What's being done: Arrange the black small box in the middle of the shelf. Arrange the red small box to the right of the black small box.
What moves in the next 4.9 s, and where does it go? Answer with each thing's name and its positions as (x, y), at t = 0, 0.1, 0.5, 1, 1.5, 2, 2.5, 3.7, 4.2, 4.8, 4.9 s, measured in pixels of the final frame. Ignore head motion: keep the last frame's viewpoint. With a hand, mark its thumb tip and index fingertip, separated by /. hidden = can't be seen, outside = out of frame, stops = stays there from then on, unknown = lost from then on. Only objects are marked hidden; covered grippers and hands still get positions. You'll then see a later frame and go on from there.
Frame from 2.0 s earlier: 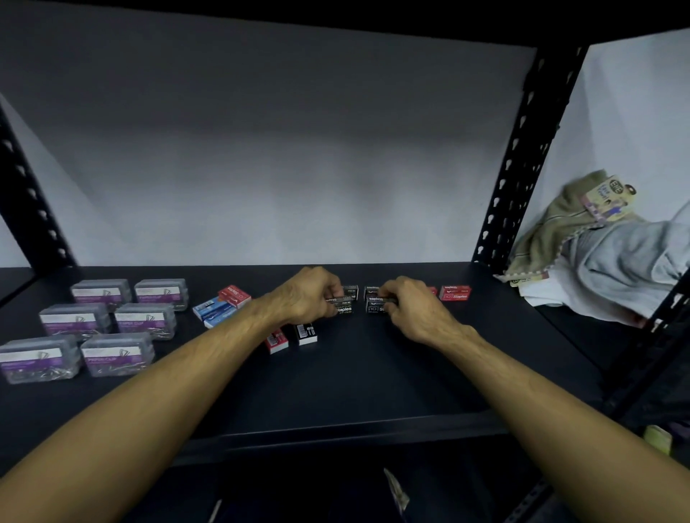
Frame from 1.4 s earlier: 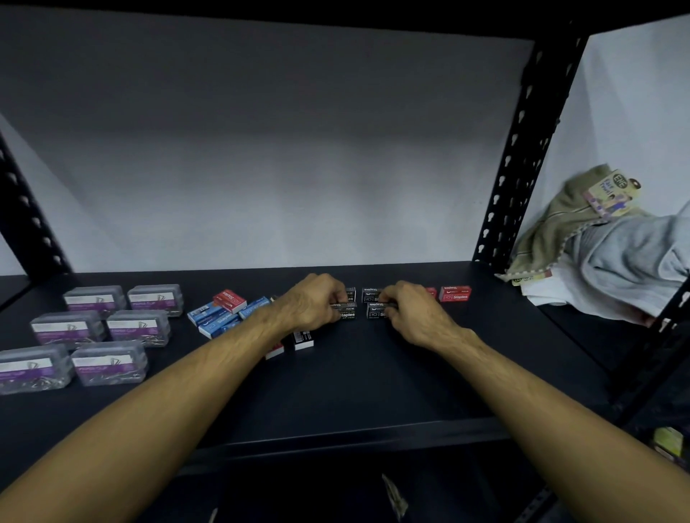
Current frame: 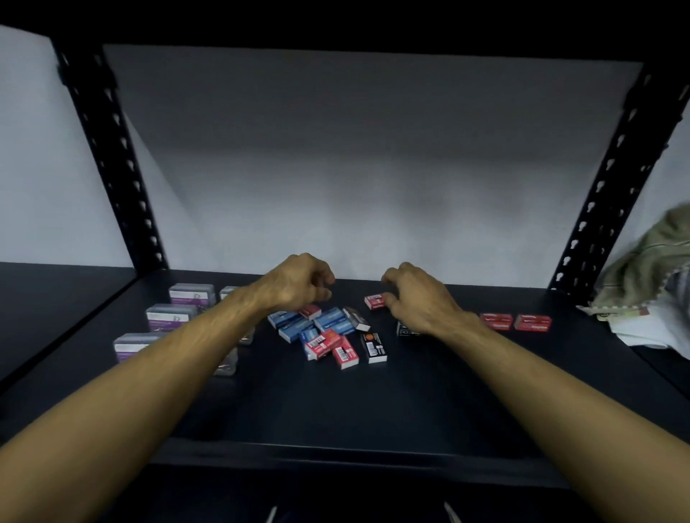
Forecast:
red staples box: (309, 312) (309, 312) (311, 309) (316, 303) (317, 303) (316, 304) (321, 297) (317, 308) (322, 304) (399, 303) (421, 305)
red staples box: (375, 301) (375, 301) (370, 302) (364, 303) (362, 303) (361, 306) (362, 306) (363, 304) (367, 296) (450, 300) (473, 305)
left hand: (329, 292)/(331, 282) (323, 296)/(326, 284) (306, 313)/(322, 296) (315, 317)/(320, 298) (314, 316)/(322, 296) (316, 314)/(321, 299) (317, 306)/(323, 292) (316, 316)/(319, 304) (315, 309)/(327, 299) (384, 306)/(401, 298) (404, 307)/(421, 298)
right hand: (384, 290)/(384, 277) (369, 292)/(368, 278) (365, 299)/(354, 279) (369, 308)/(359, 292) (364, 308)/(357, 292) (364, 315)/(362, 304) (374, 307)/(360, 302) (367, 316)/(365, 294) (370, 302)/(369, 291) (461, 306)/(453, 298) (485, 313)/(477, 304)

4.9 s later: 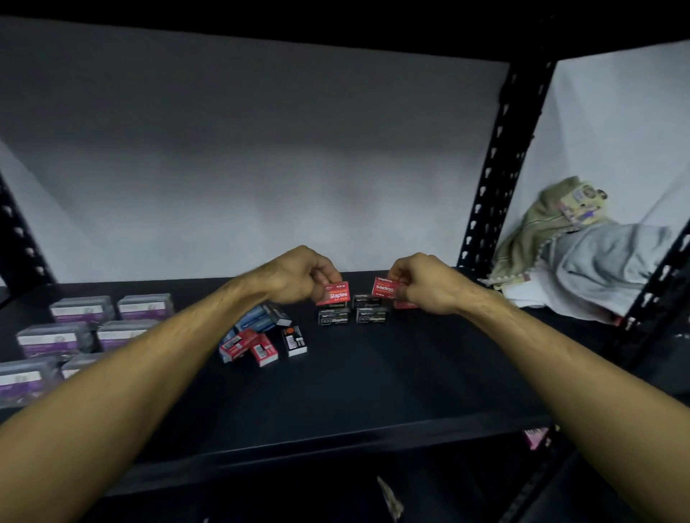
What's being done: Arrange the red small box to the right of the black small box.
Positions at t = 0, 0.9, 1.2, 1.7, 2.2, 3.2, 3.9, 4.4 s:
red staples box: (334, 293) (423, 318) (424, 317) (425, 315) (423, 314) (422, 313) (413, 316) (413, 316)
red staples box: (385, 288) (456, 316) (455, 315) (450, 316) (448, 312) (448, 312) (451, 311) (454, 311)
left hand: (321, 296)/(337, 287) (417, 318)/(427, 310) (415, 318)/(424, 308) (417, 316)/(425, 308) (417, 315)/(424, 305) (418, 306)/(422, 291) (268, 286)/(268, 265) (214, 308)/(218, 294)
right hand: (396, 294)/(388, 287) (461, 321)/(457, 316) (455, 324)/(453, 315) (459, 319)/(455, 316) (462, 312)/(447, 312) (459, 308)/(451, 296) (361, 299)/(360, 282) (277, 317)/(279, 310)

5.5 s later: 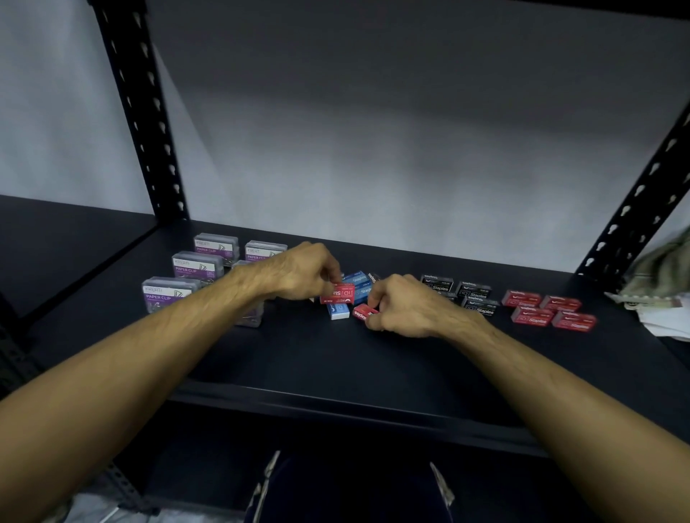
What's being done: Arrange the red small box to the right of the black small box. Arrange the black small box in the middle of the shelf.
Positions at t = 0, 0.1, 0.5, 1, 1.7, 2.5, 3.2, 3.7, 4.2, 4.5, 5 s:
red staples box: (339, 293) (339, 293) (340, 294) (356, 284) (492, 310) (557, 335) (550, 337) (551, 333) (548, 332) stops
red staples box: (364, 313) (364, 311) (373, 310) (388, 300) (545, 328) (613, 358) (602, 349) (593, 340) stops
left hand: (333, 288)/(340, 281) (332, 289)/(341, 279) (332, 299)/(342, 284) (355, 290)/(355, 282) (491, 315)/(493, 309) (556, 336)/(584, 320) (555, 337)/(575, 316) (553, 336)/(552, 325) (559, 336)/(553, 318) (545, 304)/(535, 290) (413, 263)/(409, 262)
right hand: (366, 322)/(370, 311) (366, 319)/(369, 309) (374, 320)/(369, 306) (386, 309)/(391, 303) (543, 336)/(552, 340) (609, 364)/(610, 361) (606, 351)/(593, 338) (599, 338)/(587, 326) (593, 338)/(583, 324) (598, 323)/(600, 303) (486, 288)/(484, 279)

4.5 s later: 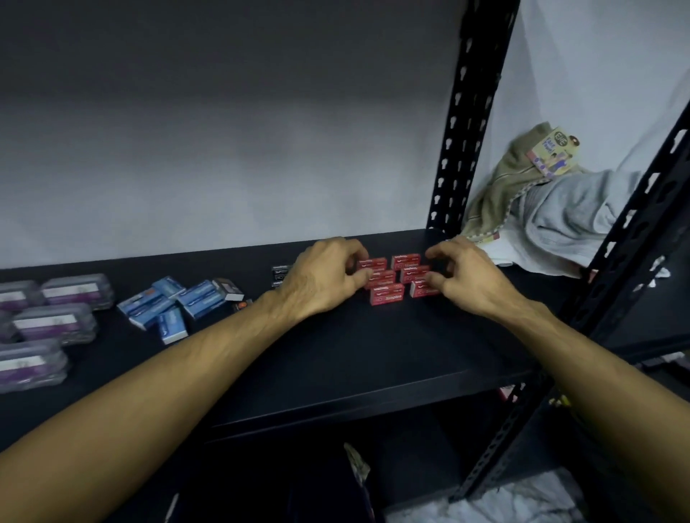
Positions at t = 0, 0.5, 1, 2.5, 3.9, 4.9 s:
black staples box: (229, 289) (229, 289) (226, 297) (226, 297) (290, 305) (290, 308)
black staples box: (241, 306) (241, 306) (239, 316) (264, 311) (331, 303) (320, 298)
left hand: (372, 268)/(366, 256) (243, 260)/(243, 259) (228, 287)/(236, 276) (222, 303)/(231, 293) (283, 311)/(291, 299) (287, 291)/(286, 275)
right hand: (425, 273)/(426, 253) (315, 268)/(315, 258) (228, 303)/(245, 295) (274, 316)/(270, 302) (348, 298)/(335, 287) (318, 287)/(320, 274)

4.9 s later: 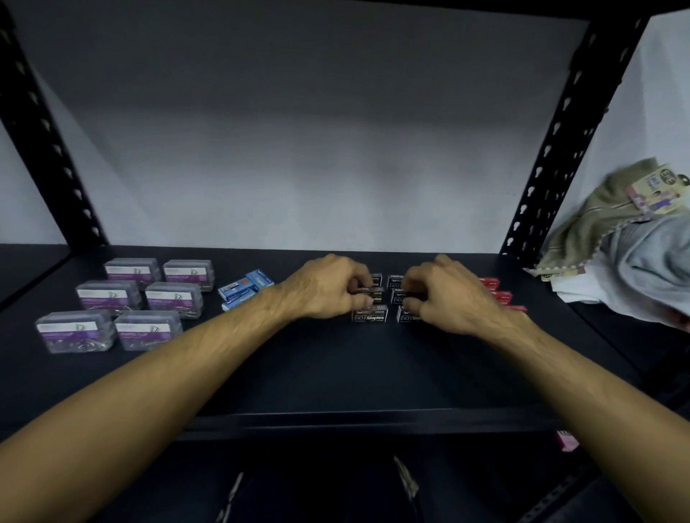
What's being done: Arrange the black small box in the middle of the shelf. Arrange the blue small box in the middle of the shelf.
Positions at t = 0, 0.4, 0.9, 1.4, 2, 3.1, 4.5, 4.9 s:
blue staples box: (260, 279) (260, 279) (260, 279) (265, 281) (263, 280) (273, 279) stops
blue staples box: (275, 296) (275, 296) (275, 296) (276, 297) (275, 295) (304, 277) hidden (290, 273)
blue staples box: (235, 288) (235, 288) (235, 288) (235, 288) (235, 288) (235, 288) (235, 288) (223, 302)
left hand: (373, 299)/(371, 283) (293, 263)/(296, 260) (251, 270)/(264, 260) (261, 288)/(268, 280) (257, 287)/(263, 277) (266, 278)/(275, 270) (237, 282)/(248, 274) (230, 293)/(234, 291)
right hand: (402, 298)/(403, 286) (344, 279)/(345, 275) (272, 283)/(275, 280) (293, 282)/(281, 288) (277, 300)/(281, 292) (313, 281)/(310, 276) (262, 278)/(255, 270) (258, 295)/(234, 294)

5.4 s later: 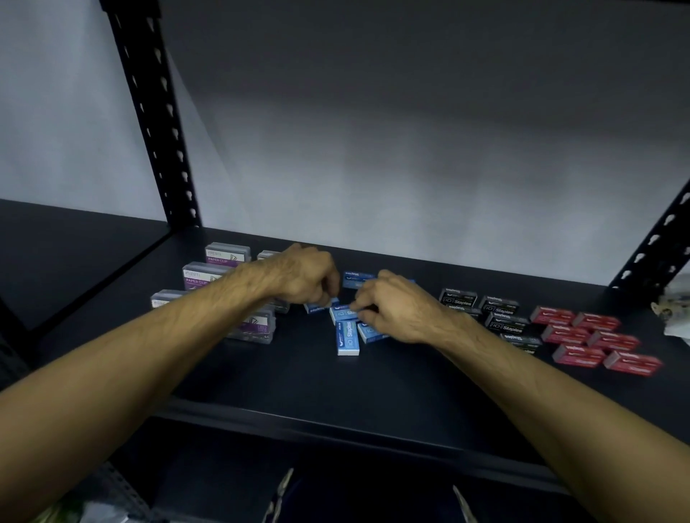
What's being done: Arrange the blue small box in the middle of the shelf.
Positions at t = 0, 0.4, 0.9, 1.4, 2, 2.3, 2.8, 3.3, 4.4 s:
blue staples box: (320, 305) (330, 306) (332, 296) (333, 297) (349, 295) (356, 298) stops
blue staples box: (345, 313) (363, 315) (374, 316) (374, 316) (391, 309) (395, 306) (396, 303) (396, 302) (403, 308)
blue staples box: (347, 338) (347, 338) (347, 338) (347, 338) (347, 338) (347, 338) (347, 338) (347, 338) (363, 341)
blue staples box: (372, 332) (372, 332) (372, 332) (372, 332) (372, 332) (372, 332) (372, 332) (372, 332) (401, 362)
left hand: (333, 301)/(337, 294) (323, 310)/(338, 297) (327, 291)/(343, 285) (333, 290)/(345, 287) (345, 296)/(371, 279) (355, 297)/(358, 287) (352, 297)/(364, 285) (355, 297)/(368, 284) (368, 347)/(352, 313)
right hand: (356, 309)/(346, 304) (363, 322)/(362, 296) (375, 321)/(377, 315) (374, 319)/(373, 312) (394, 312)/(396, 307) (399, 308)/(396, 296) (403, 300)/(396, 284) (401, 301)/(395, 284) (405, 355)/(394, 331)

